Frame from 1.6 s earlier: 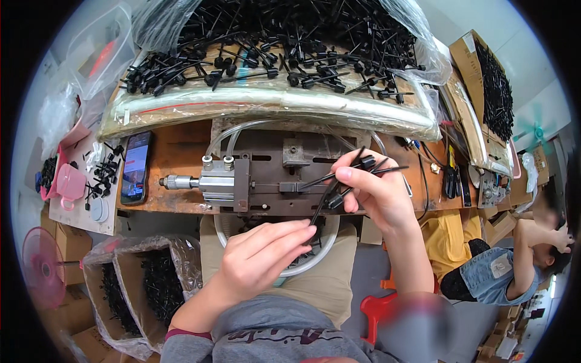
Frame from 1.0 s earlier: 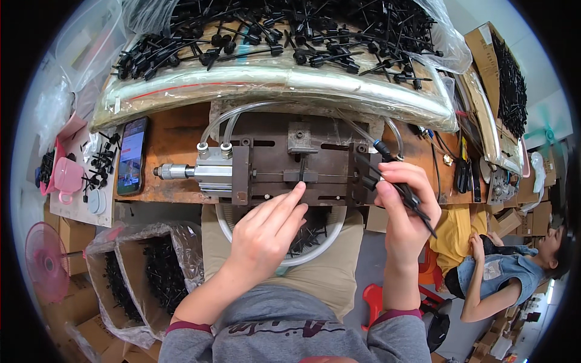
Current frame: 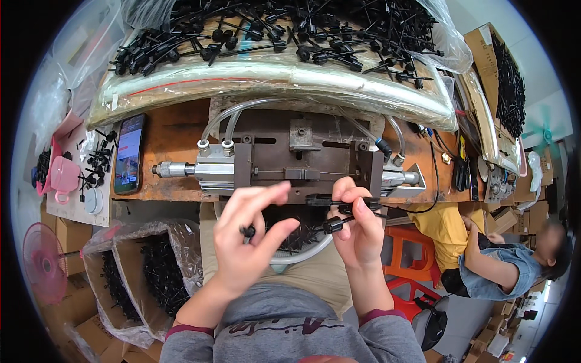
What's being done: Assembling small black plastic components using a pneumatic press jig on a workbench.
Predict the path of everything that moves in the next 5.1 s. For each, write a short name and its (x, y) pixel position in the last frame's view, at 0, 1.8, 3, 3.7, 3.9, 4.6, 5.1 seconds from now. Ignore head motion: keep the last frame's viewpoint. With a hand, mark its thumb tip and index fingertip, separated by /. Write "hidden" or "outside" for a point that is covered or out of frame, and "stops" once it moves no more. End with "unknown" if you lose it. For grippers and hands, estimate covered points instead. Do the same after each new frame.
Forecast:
bunch of black plastic stems: (343, 209) (346, 238) (354, 235) (348, 231) (353, 232) (359, 230) (356, 225)
black plastic stem with knob: (248, 232) (296, 288) (264, 304) (270, 289) (294, 249) (300, 238) (294, 293)
black plastic stem with knob: hidden hidden (317, 254) (313, 223) (298, 179) (302, 176) (302, 182)
left hand: (297, 226)/(287, 186) (328, 261)/(327, 239) (298, 284)/(304, 269) (295, 259)/(298, 246) (294, 226)/(296, 210) (298, 217)/(300, 202) (319, 264)/(325, 244)
right hand: (358, 202)/(340, 197) (332, 234)/(336, 220) (335, 225)/(326, 226) (329, 221)/(327, 217) (332, 232)/(336, 221) (341, 231)/(349, 232) (330, 228)/(343, 232)

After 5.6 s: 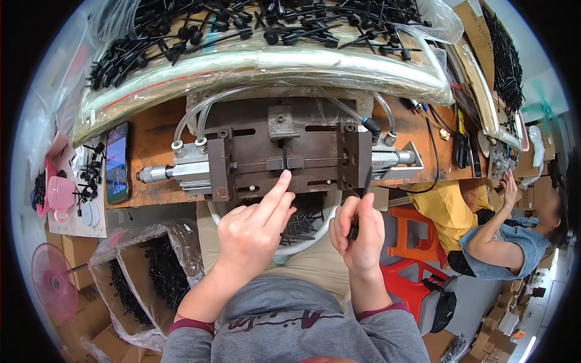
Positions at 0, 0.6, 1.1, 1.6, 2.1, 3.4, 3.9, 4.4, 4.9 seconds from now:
bunch of black plastic stems: (359, 213) (362, 217) (328, 217) (323, 242) (319, 239) (280, 170) (297, 198) hidden hidden
black plastic stem with knob: (289, 261) (293, 229) (294, 292) (265, 293) (272, 298) hidden (294, 258) (263, 221) hidden
left hand: (289, 213)/(287, 199) (295, 210)/(291, 193) (314, 255)/(323, 242) (305, 271)/(315, 257) (302, 270)/(313, 257) (282, 208)/(283, 195) (294, 242)/(294, 229) (283, 240)/(293, 226) (308, 240)/(326, 256)
right hand: (372, 193)/(347, 231) (364, 210)/(342, 233) (327, 214)/(311, 233) (344, 200)/(321, 202) (332, 207)/(329, 214) outside unknown

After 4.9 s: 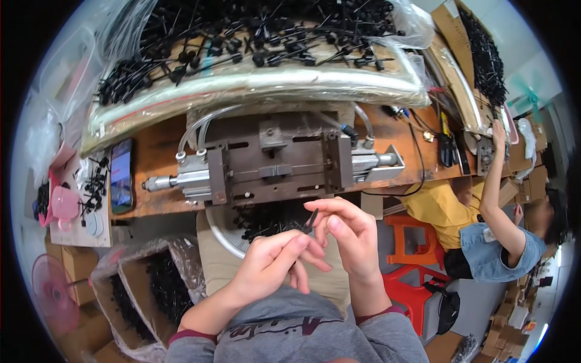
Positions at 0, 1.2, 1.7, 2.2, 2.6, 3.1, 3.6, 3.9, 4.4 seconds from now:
black plastic stem with knob: hidden (255, 238) (262, 238) (289, 223) (303, 240) (303, 242) (304, 245) (311, 243) (279, 181)
left hand: (300, 237)/(318, 253) (288, 232)/(292, 227) (293, 235)/(300, 235) (277, 253)/(282, 217) (294, 280)/(295, 261) (293, 280)/(292, 261) (294, 281)/(292, 263) (300, 283)/(300, 265) (286, 223)/(282, 209)
right hand: (328, 219)/(314, 203) (306, 217)/(299, 204) (297, 226)/(303, 218) (326, 191)/(316, 194) (323, 198)/(310, 202) (322, 208)/(311, 208) (323, 217)/(309, 214) (319, 228)/(306, 229) (309, 231)/(304, 219)

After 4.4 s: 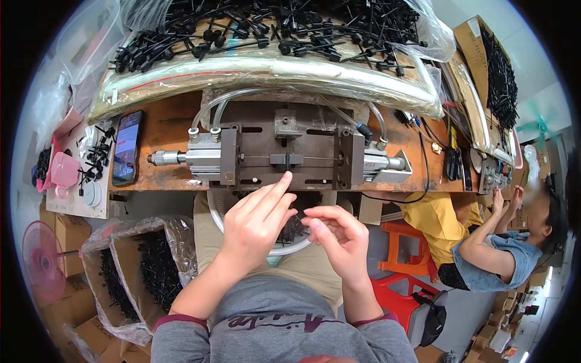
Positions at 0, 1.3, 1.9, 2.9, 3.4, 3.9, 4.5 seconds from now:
bunch of black plastic stems: hidden (291, 46) (312, 16) (304, 223) (335, 234) (350, 222) (336, 218)
black plastic stem with knob: hidden hidden hidden (285, 235) (288, 223) (289, 161) (288, 159)
left hand: (289, 213)/(287, 198) (290, 247)/(288, 233) (291, 276)/(292, 257) (275, 260)/(273, 221) (283, 256)/(285, 234) (287, 204)/(290, 190) (283, 204)/(287, 189)
right hand: (311, 224)/(307, 211) (306, 51)/(283, 34) (308, 23)/(309, 13) (305, 223)/(290, 203) (318, 217)/(313, 201) (341, 217)/(334, 213) (328, 215)/(325, 212)

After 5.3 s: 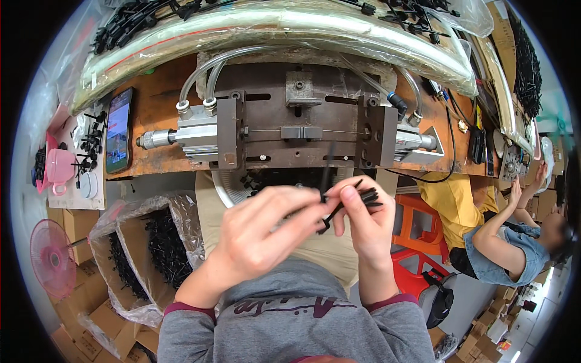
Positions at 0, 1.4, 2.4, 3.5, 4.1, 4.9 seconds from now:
bunch of black plastic stems: (352, 201) (364, 196) (387, 213) (384, 206) (351, 205) (302, 131)
left hand: (310, 224)/(316, 205) (313, 253)/(322, 238) (301, 184)/(303, 167) (302, 185)/(303, 168) (304, 198)/(306, 178) (300, 183)/(302, 166)
right hand: (343, 189)/(336, 195) (355, 185)/(343, 187) (362, 208)/(370, 195) (367, 201)/(376, 185) (336, 205)/(347, 215) (310, 239)/(307, 234)

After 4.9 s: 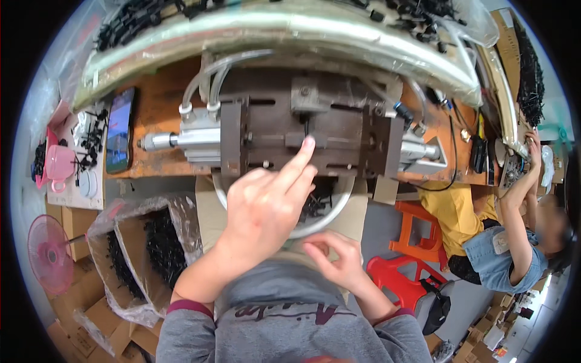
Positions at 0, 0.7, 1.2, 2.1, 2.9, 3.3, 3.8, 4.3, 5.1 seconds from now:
bunch of black plastic stems: hidden hidden hidden hidden hidden outside outside outside (334, 191)
left hand: (303, 190)/(306, 173) (291, 238)/(292, 224) (260, 233)/(268, 217) (270, 242)/(275, 234) (294, 243)/(299, 228) (287, 252)/(296, 241) (293, 250)/(306, 240) (298, 272)/(307, 241) (303, 218)/(299, 168)
right hand: (311, 246)/(308, 241) (266, 248)/(276, 234) (267, 251)/(272, 246) (301, 209)/(294, 173) (372, 65)/(387, 14) (357, 10)/outside (341, 12)/outside (336, 5)/outside (340, 184)/(335, 155)

